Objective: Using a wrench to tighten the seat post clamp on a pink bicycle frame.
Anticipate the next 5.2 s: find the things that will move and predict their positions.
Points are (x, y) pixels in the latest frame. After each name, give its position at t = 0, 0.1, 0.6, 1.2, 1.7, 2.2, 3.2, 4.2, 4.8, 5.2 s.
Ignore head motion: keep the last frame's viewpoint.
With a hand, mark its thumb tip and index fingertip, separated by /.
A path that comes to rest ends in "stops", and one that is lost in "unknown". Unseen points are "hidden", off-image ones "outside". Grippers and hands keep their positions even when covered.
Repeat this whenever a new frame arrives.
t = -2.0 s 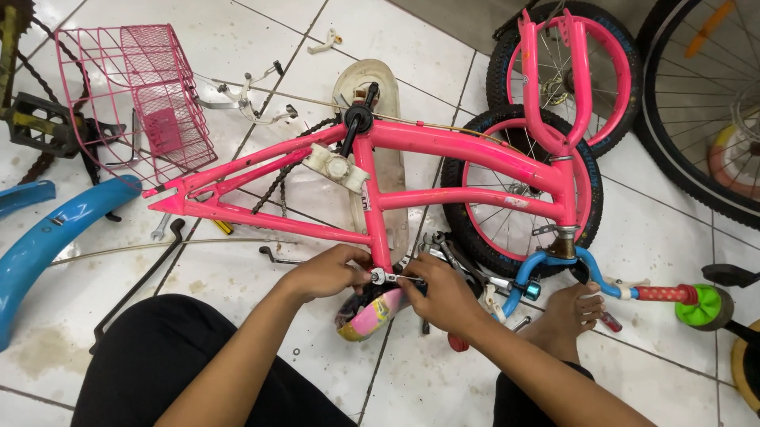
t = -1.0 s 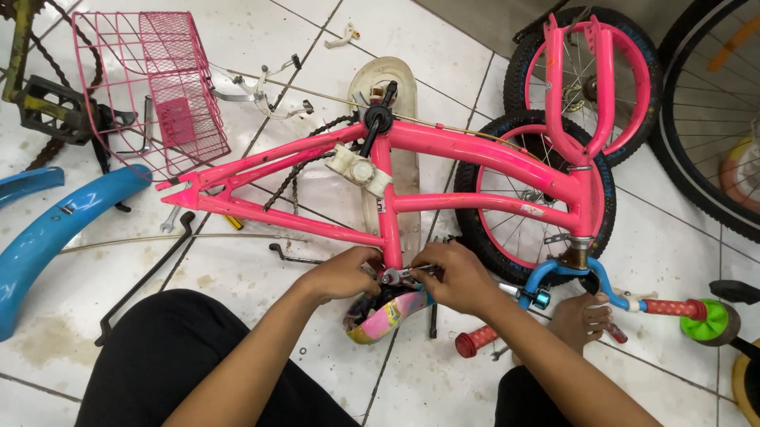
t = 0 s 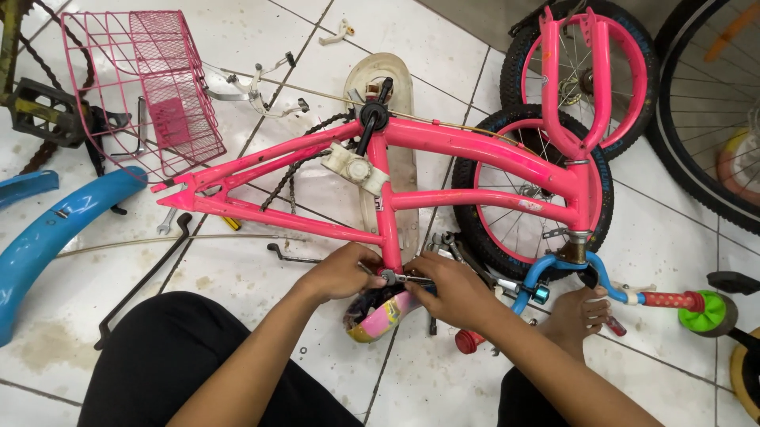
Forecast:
small silver wrench: (406, 278) (407, 276) (399, 282) (402, 271) (399, 269) (395, 265) (396, 260) (395, 270) stops
right hand: (409, 285)/(408, 276) (410, 289)/(407, 278) (407, 290)/(402, 290) (407, 266)/(407, 266) (400, 268)/(397, 267) (395, 266)/(393, 262) (395, 265)/(400, 253) (399, 275)/(401, 261) (433, 291)/(399, 251) (435, 297)/(399, 250)

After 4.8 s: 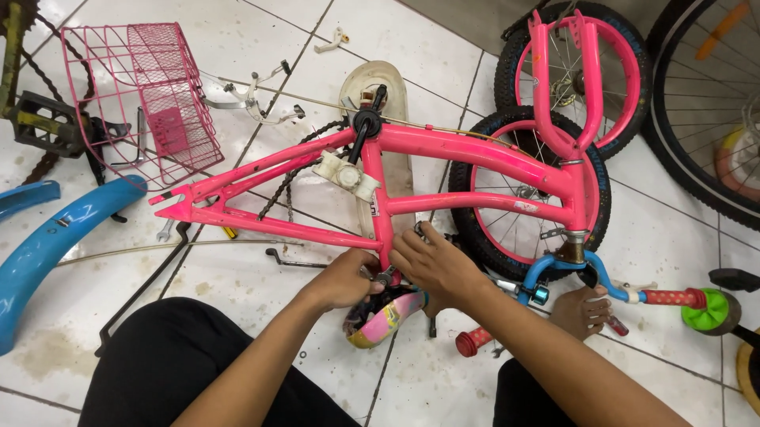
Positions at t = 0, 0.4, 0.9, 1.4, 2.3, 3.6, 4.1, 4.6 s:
small silver wrench: (391, 273) (391, 271) (390, 273) (394, 274) (398, 274) (406, 266) stops
left hand: (385, 288)/(382, 272) (375, 277)/(381, 276) (376, 267)/(380, 273) (378, 267)/(380, 275) (381, 264)/(381, 271) (379, 271)/(378, 280) (383, 266)/(382, 273) (386, 268)/(383, 278)
right hand: (431, 291)/(397, 252) (434, 297)/(397, 251) (426, 294)/(399, 253) (429, 297)/(409, 262) (419, 294)/(405, 263) (412, 264)/(419, 262) (404, 270)/(409, 267) (403, 265)/(408, 264)

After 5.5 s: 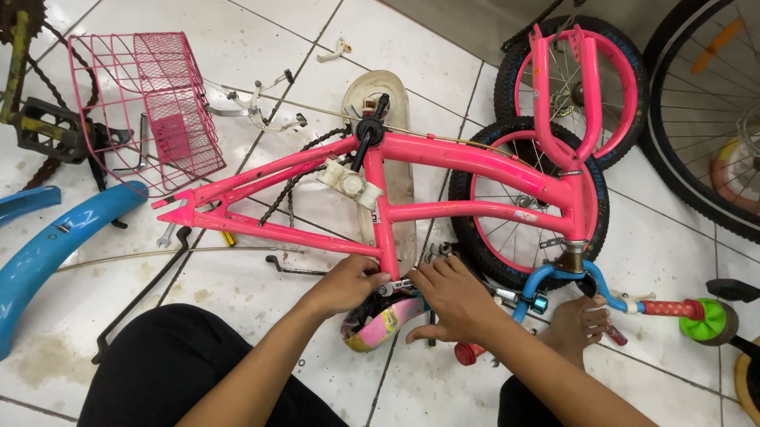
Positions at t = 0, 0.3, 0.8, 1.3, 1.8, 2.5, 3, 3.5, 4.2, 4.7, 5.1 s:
small silver wrench: (401, 285) (402, 287) (398, 273) (393, 267) (392, 266) (391, 270) (391, 271) (389, 273) hidden hidden (400, 280)
right hand: (405, 342)/(411, 279) (409, 322)/(414, 279) (402, 267)/(406, 272) (395, 258)/(394, 250) (392, 259)/(396, 245) (438, 328)/(392, 252) (430, 315)/(389, 247) (403, 308)/(385, 249) (406, 306)/(389, 247) (402, 279)/(406, 254) (423, 314)/(408, 257)

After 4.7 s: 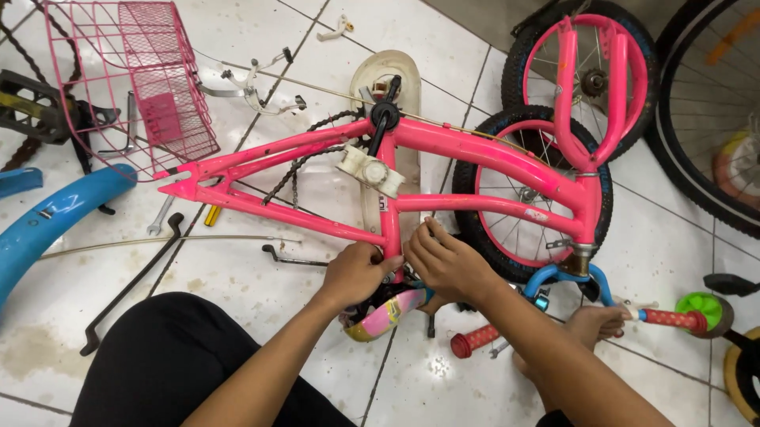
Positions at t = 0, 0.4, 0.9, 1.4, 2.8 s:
right hand: (405, 275)/(410, 248) (424, 309)/(411, 251) (416, 296)/(420, 258) (415, 305)/(424, 271) (407, 257)/(415, 254)

